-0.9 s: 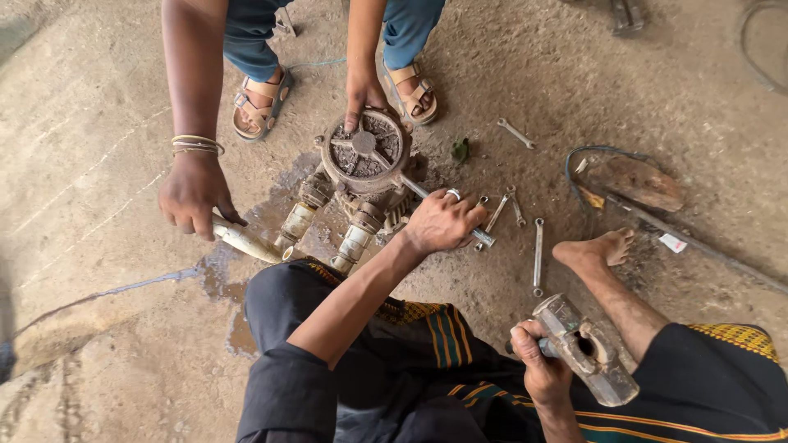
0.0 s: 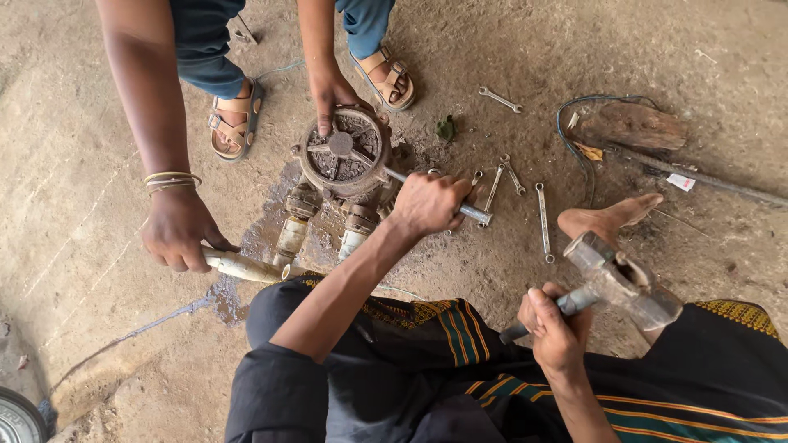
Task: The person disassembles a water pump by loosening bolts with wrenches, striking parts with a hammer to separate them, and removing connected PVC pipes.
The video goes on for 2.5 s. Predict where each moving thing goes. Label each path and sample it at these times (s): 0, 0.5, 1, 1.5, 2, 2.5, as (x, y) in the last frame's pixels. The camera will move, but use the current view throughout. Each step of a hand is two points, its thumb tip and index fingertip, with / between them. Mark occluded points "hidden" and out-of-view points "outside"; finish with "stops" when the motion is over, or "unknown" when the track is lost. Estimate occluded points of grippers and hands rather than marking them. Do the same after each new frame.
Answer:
steel sledge hammer: (606, 288) (541, 278) (542, 279) (573, 293) (513, 255) (684, 312)
long steel chisel: (437, 194) (434, 198) (431, 195) (426, 195) (424, 189) (443, 213)
left hand: (462, 196)/(450, 205) (466, 195)/(449, 200) (469, 200)/(447, 196) (448, 190)/(444, 193) (457, 190)/(435, 193) (471, 207)/(457, 215)
right hand: (537, 295)/(547, 321) (501, 288)/(503, 312) (498, 289)/(504, 315) (526, 293)/(531, 313) (522, 276)/(522, 294) (586, 285)/(587, 309)

